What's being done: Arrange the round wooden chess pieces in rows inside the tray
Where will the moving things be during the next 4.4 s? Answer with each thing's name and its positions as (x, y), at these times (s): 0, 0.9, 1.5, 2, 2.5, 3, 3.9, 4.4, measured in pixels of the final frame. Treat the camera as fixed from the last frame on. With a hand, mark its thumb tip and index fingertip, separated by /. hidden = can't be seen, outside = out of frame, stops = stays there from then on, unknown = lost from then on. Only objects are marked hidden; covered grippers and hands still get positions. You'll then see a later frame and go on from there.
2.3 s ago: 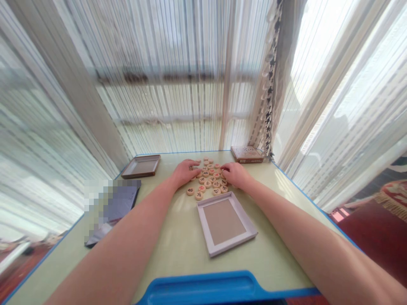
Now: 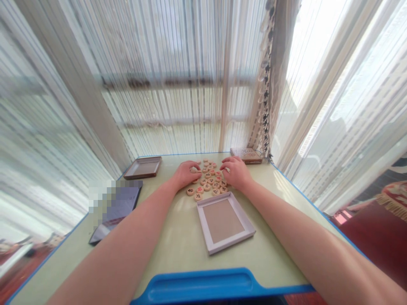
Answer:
left hand: (200, 174)/(200, 171) (196, 169)/(198, 174) (194, 165)/(194, 172) (182, 161)/(187, 161) (178, 161)/(182, 159) (174, 160)/(177, 158) (178, 160)/(181, 159) (194, 180)/(196, 179)
right hand: (224, 168)/(220, 170) (223, 170)/(219, 172) (226, 165)/(223, 161) (199, 163)/(203, 155) (189, 169)/(188, 171) (189, 187)/(183, 186) (226, 187)/(221, 186) (225, 194)/(226, 198)

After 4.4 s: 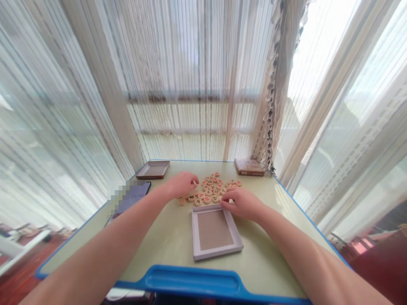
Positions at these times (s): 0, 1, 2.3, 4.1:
left hand: (197, 186)/(199, 185) (197, 194)/(197, 193) (188, 187)/(189, 187) unknown
right hand: (224, 202)/(224, 206) (229, 194)/(226, 193) (219, 206)/(213, 206) (220, 204)/(215, 205)

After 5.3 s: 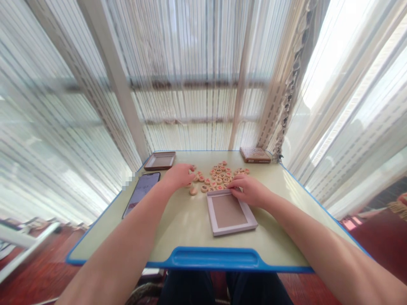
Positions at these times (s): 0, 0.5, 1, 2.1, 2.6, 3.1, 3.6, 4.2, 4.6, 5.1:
left hand: (193, 176)/(194, 173) (195, 178)/(195, 179) (189, 175)/(193, 174) (198, 190)/(193, 192) (199, 186)/(195, 190) (201, 180)/(199, 182) (201, 176)/(202, 179) (213, 186)/(211, 188) (209, 190)/(207, 192) (198, 168)/(197, 166)
right hand: (233, 189)/(227, 190) (233, 190)/(227, 191) (233, 190)/(227, 191) (228, 187)/(225, 185) (230, 183)/(224, 181) (232, 180)/(226, 177) (233, 179)/(227, 182) (234, 183)/(229, 186) (238, 183)/(233, 186) (236, 180)/(236, 171)

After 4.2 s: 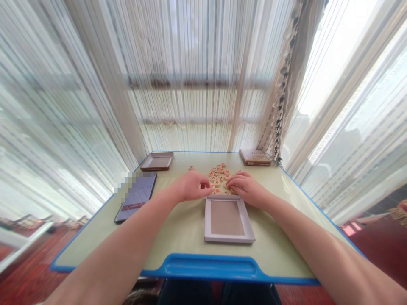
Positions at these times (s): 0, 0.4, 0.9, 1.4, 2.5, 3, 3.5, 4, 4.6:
shallow white cardboard tray: (227, 219) (227, 219) (227, 219) (227, 219) (227, 219) (227, 219) (232, 216) (236, 219) (238, 221)
left hand: (211, 190)/(209, 191) (208, 193)/(206, 195) (196, 170)/(196, 168) (202, 173)/(206, 169) (199, 184)/(205, 185) (207, 189)/(203, 185) (208, 186)/(207, 183) (219, 199)/(217, 194) (219, 201)/(218, 197)
right hand: (233, 186)/(228, 190) (237, 186)/(232, 190) (235, 183)/(235, 174) (235, 181)/(235, 172) (235, 187)/(228, 183) (236, 196)/(228, 197) (240, 195)/(234, 197) (242, 199)/(240, 199) (243, 198)/(238, 200)

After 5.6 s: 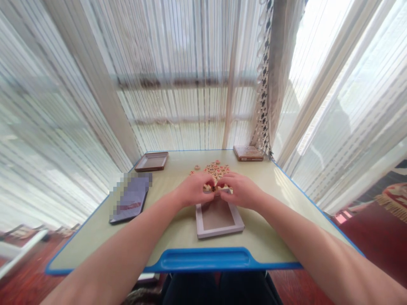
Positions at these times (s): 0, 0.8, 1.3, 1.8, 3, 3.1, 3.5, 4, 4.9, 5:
round wooden chess piece: (216, 192) (227, 197) (221, 202) (221, 200) (225, 195) stops
left hand: (214, 194)/(214, 189) (209, 196)/(210, 193) (207, 192)/(204, 197) (209, 189)/(206, 194) (209, 191)/(207, 196) (209, 190)/(206, 195) (207, 186)/(210, 180) (212, 175)/(216, 167) (205, 176)/(209, 175) (206, 175)/(208, 174)
right hand: (222, 192)/(218, 189) (228, 197)/(224, 199) (222, 198)/(220, 200) (223, 201)/(222, 200) (226, 196)/(224, 195) (225, 196)/(224, 195) (226, 195)/(223, 192) (228, 183)/(222, 181) (220, 214)/(210, 184) (223, 225)/(209, 185)

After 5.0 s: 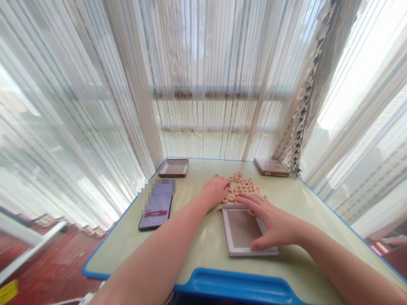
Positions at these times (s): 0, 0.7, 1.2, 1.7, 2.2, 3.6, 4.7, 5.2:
shallow white cardboard tray: (247, 229) (245, 228) (240, 223) (245, 225) stops
small bunch of round wooden chess pieces: hidden hidden hidden (254, 200) (258, 199) (253, 203) (251, 209) (251, 210)
left hand: (229, 187)/(231, 186) (232, 188)/(230, 188) (229, 182)/(233, 178) (245, 196)/(245, 181) (242, 191)/(241, 182) (237, 200)/(237, 202) stops
right hand: (254, 246)/(236, 199) (262, 255)/(236, 206) (251, 240)/(235, 197) (248, 201)/(242, 193) (250, 201)/(250, 196) (250, 208)/(252, 203) (254, 218)/(256, 213) (252, 215)/(244, 208)

